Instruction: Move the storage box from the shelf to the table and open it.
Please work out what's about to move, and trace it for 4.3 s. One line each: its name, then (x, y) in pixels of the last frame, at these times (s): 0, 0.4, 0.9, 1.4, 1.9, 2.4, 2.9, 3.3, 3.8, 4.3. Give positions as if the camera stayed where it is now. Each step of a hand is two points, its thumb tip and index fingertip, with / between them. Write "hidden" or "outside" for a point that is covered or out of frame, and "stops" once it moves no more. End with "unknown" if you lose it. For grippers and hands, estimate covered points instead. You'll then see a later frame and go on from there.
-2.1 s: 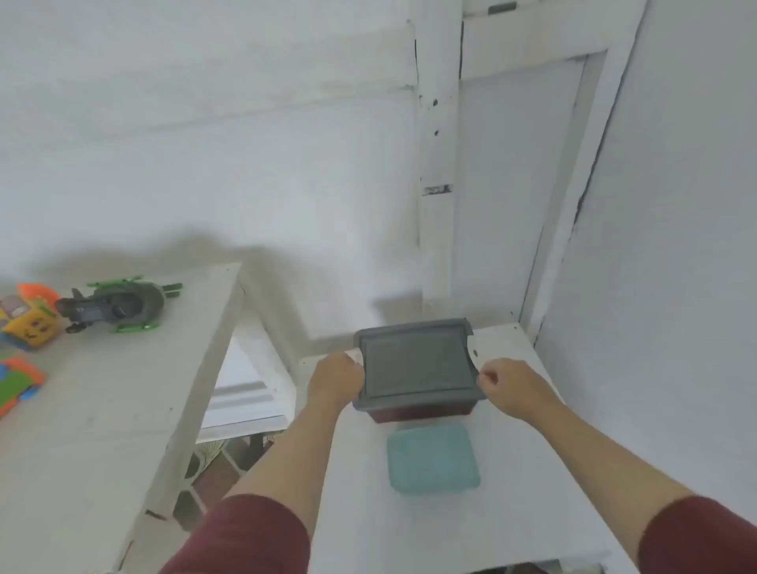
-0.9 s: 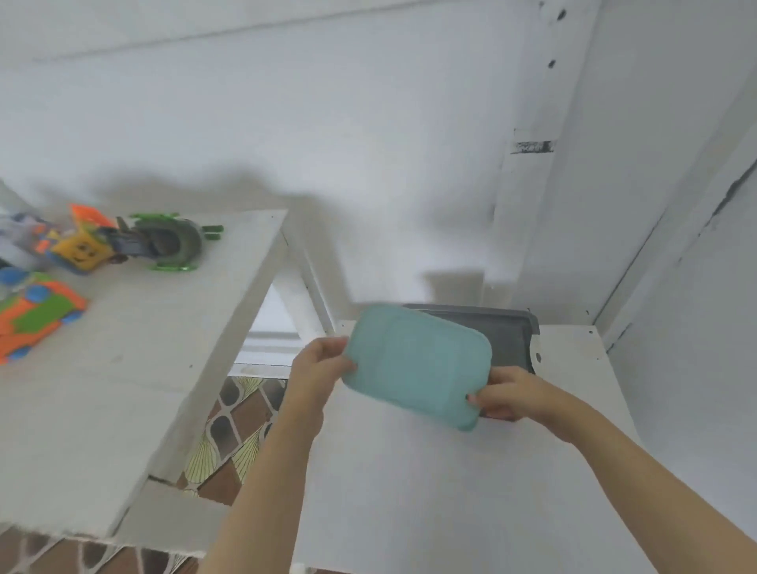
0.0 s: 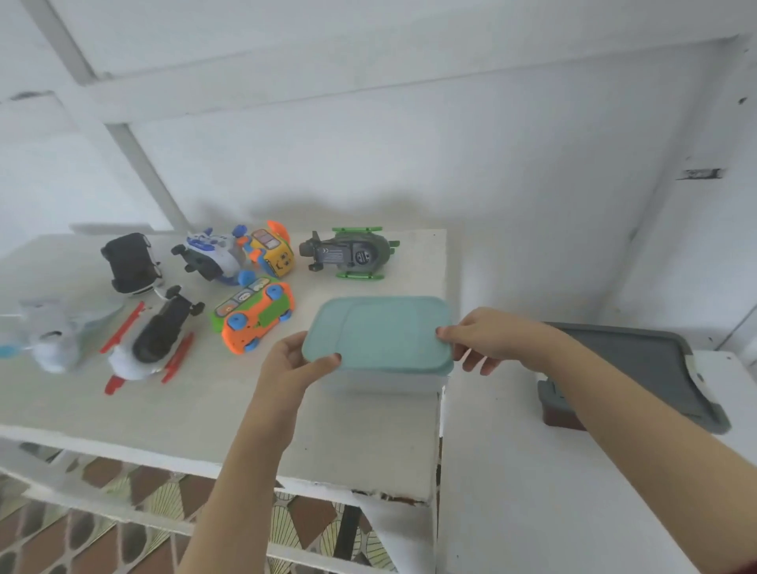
teal plastic lid: (378, 334) (352, 332) (348, 328) (344, 326) (321, 317) (347, 273) (328, 271) (324, 435) (346, 438) (350, 415)
clear plastic container: (381, 376) (336, 375) (323, 363) (319, 359) (314, 344) (310, 335) (271, 354) (271, 354) (319, 339) (334, 322)
left hand: (338, 361)/(325, 335) (323, 360)/(314, 335) (336, 374)/(317, 325) (333, 377)/(314, 325) (330, 374)/(310, 326) (334, 375)/(307, 332) (326, 359)/(287, 305) (268, 386)/(269, 403) (279, 398)/(274, 401) (285, 383)/(281, 383)
right hand: (434, 328)/(448, 352) (391, 333)/(409, 304) (381, 371)/(398, 331) (377, 338)/(400, 328) (361, 291)/(392, 311) (391, 221)/(395, 262) (409, 219)/(384, 256) (384, 365)/(401, 420) (409, 331)/(421, 345) (415, 323)/(418, 321)

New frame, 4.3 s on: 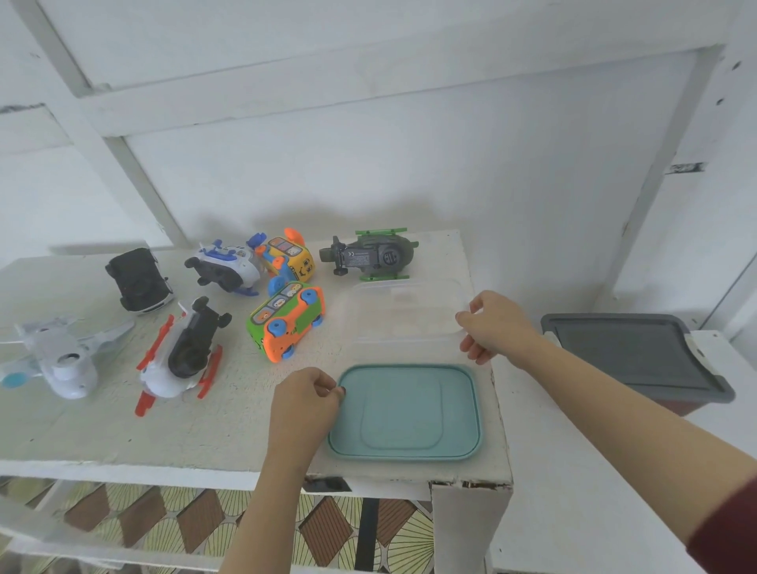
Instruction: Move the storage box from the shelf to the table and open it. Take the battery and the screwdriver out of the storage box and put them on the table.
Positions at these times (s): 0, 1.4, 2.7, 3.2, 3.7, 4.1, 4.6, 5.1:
teal plastic lid: (405, 412) (422, 383) hidden hidden hidden hidden hidden hidden
clear plastic container: (400, 316) (420, 303) hidden hidden hidden hidden hidden hidden
gray storage box lid: (633, 356) (633, 356) (620, 362) (615, 368) (624, 357) (645, 500) (646, 518) (643, 503)
left hand: (337, 385)/(334, 386) (615, 295)/(619, 288) (554, 362)/(565, 368) (550, 355)/(560, 359) (571, 360)/(582, 342) (586, 497)/(593, 477) (581, 499)/(575, 487) (567, 450)/(567, 437)
right hand: (464, 315)/(465, 313) (640, 346)/(639, 356) (719, 366)/(735, 371) (717, 360)/(714, 367) (737, 359)/(719, 346) outside/(754, 478) outside (744, 453)/(735, 452)

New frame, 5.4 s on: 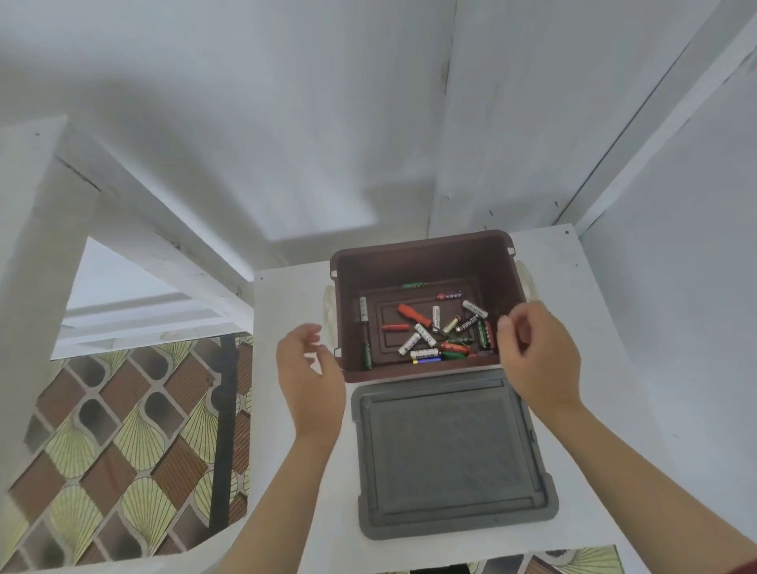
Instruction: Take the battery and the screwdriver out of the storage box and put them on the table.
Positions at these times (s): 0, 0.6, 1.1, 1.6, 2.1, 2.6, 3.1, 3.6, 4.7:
bunch of white and red batteries: hidden hidden hidden (441, 328) (432, 337) (443, 302) (470, 285) (476, 270) (474, 268)
bunch of mostly green batteries: hidden hidden hidden hidden hidden (456, 344) (456, 344) (478, 341) (441, 348)
left hand: (318, 346)/(317, 325) (393, 337)/(395, 321) (426, 355)/(417, 311) (425, 356)/(434, 304) (425, 351)/(421, 321) (422, 350)/(427, 328) (428, 343)/(428, 330) (473, 355)/(478, 338) (434, 358)/(453, 339)
right hand: (506, 315)/(508, 328) (452, 318)/(457, 319) (434, 319)/(441, 289) (438, 346)/(430, 293) (451, 350)/(439, 329) (437, 295)/(440, 299) (454, 275)/(456, 281) (455, 258)/(461, 267) (453, 254)/(460, 263)

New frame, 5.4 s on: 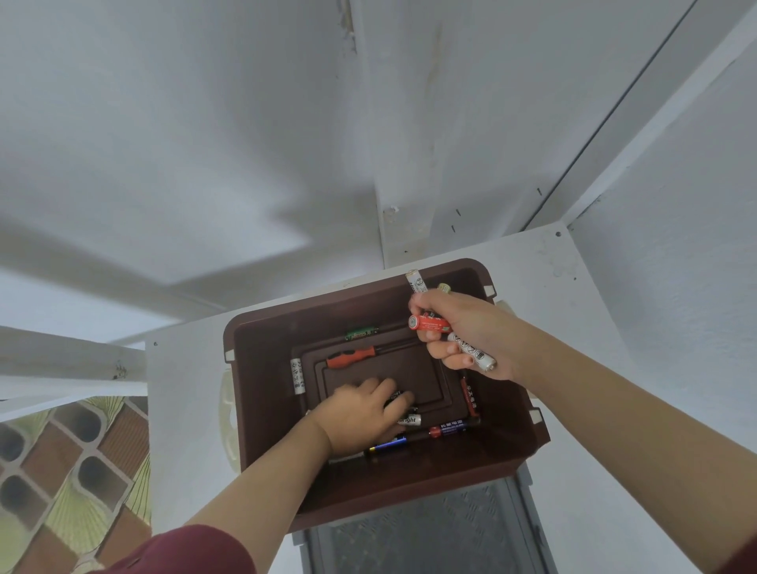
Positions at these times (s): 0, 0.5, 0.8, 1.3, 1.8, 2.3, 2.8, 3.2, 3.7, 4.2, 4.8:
bunch of white and red batteries: (440, 324) (441, 334) (455, 357) (366, 446) hidden hidden hidden hidden hidden hidden hidden
bunch of mostly green batteries: (400, 412) (372, 365) (365, 377) (128, 548) hidden hidden hidden hidden hidden hidden hidden
left hand: (400, 418)/(405, 391) (376, 368)/(373, 366) (373, 359)/(388, 358) (120, 512)/(143, 547) unknown
right hand: (409, 302)/(417, 321) (413, 315)/(422, 335) (426, 338)/(432, 363) (261, 456)/(264, 519) unknown

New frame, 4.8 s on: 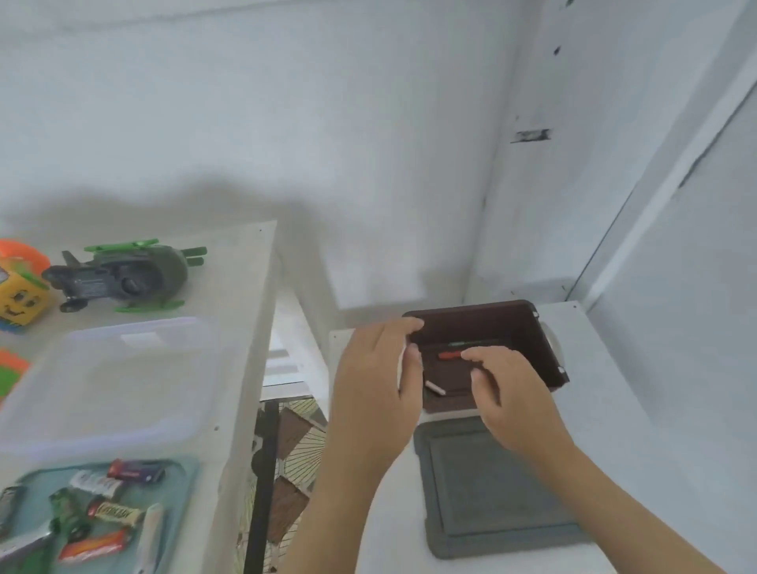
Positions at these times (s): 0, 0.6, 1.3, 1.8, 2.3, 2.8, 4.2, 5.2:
orange-handled screwdriver: (452, 355) (452, 355) (452, 355) (452, 355) (452, 355) (452, 355) (452, 355) (485, 389)
bunch of green, black and red batteries: hidden hidden hidden hidden (512, 382) (501, 386) (482, 349) hidden
left hand: (410, 343)/(419, 322) (443, 371)/(450, 368) (471, 389)/(443, 385) (493, 388)/(454, 395) (461, 378)/(454, 374) (489, 388)/(466, 390) (432, 364)/(433, 357) (428, 394)/(427, 398)
right hand: (478, 370)/(463, 358) (532, 367)/(523, 368) (502, 374)/(508, 379) (493, 382)/(507, 385) (501, 373)/(494, 378) (489, 371)/(492, 386) (481, 344)/(472, 340) (483, 374)/(489, 379)

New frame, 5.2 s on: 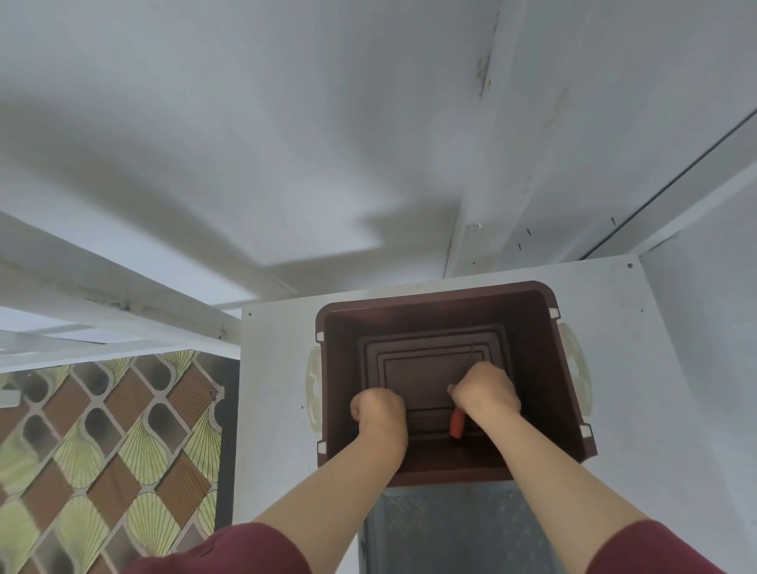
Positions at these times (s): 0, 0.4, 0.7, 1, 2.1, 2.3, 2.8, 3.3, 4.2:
orange-handled screwdriver: (461, 408) (458, 409) (462, 409) (466, 402) (372, 426) (198, 481) hidden outside hidden
bunch of white, green and blue batteries: hidden hidden hidden (388, 413) (183, 438) outside hidden hidden hidden
bunch of green, black and red batteries: hidden hidden hidden hidden (409, 403) (241, 456) hidden hidden hidden
left hand: (372, 420)/(376, 415) (369, 417)/(374, 407) (373, 423)/(369, 417) (373, 416)/(364, 416) (175, 413)/(195, 461) outside unknown
right hand: (460, 389)/(469, 393) (456, 379)/(468, 394) (462, 383)/(475, 401) (465, 378)/(479, 399) (357, 390)/(386, 425) (139, 439)/(219, 477) unknown

